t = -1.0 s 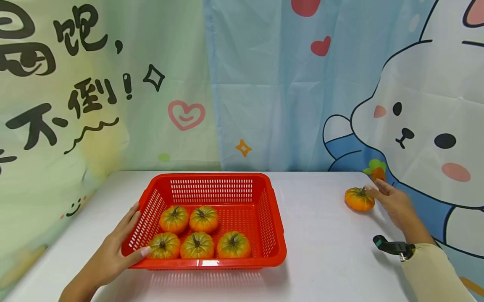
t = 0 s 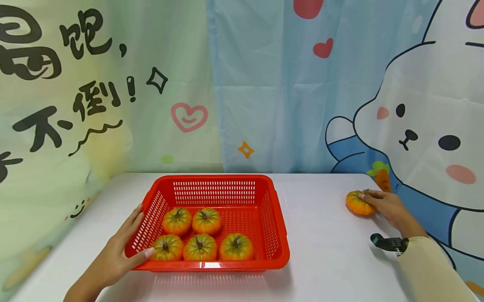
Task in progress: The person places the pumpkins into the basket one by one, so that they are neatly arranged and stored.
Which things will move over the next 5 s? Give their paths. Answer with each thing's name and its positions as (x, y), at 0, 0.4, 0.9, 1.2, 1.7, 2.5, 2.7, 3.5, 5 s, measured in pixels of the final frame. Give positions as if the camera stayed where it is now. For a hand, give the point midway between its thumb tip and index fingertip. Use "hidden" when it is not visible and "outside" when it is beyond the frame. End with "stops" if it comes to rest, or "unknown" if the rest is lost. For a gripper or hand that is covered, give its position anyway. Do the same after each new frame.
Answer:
small orange pumpkin: (361, 204) (356, 201) (338, 197) (329, 192) (311, 186) (289, 180) (282, 180) (256, 192) (238, 208)
right hand: (366, 192) (362, 190) (345, 186) (335, 182) (317, 176) (296, 171) (289, 171) (262, 183) (241, 197)

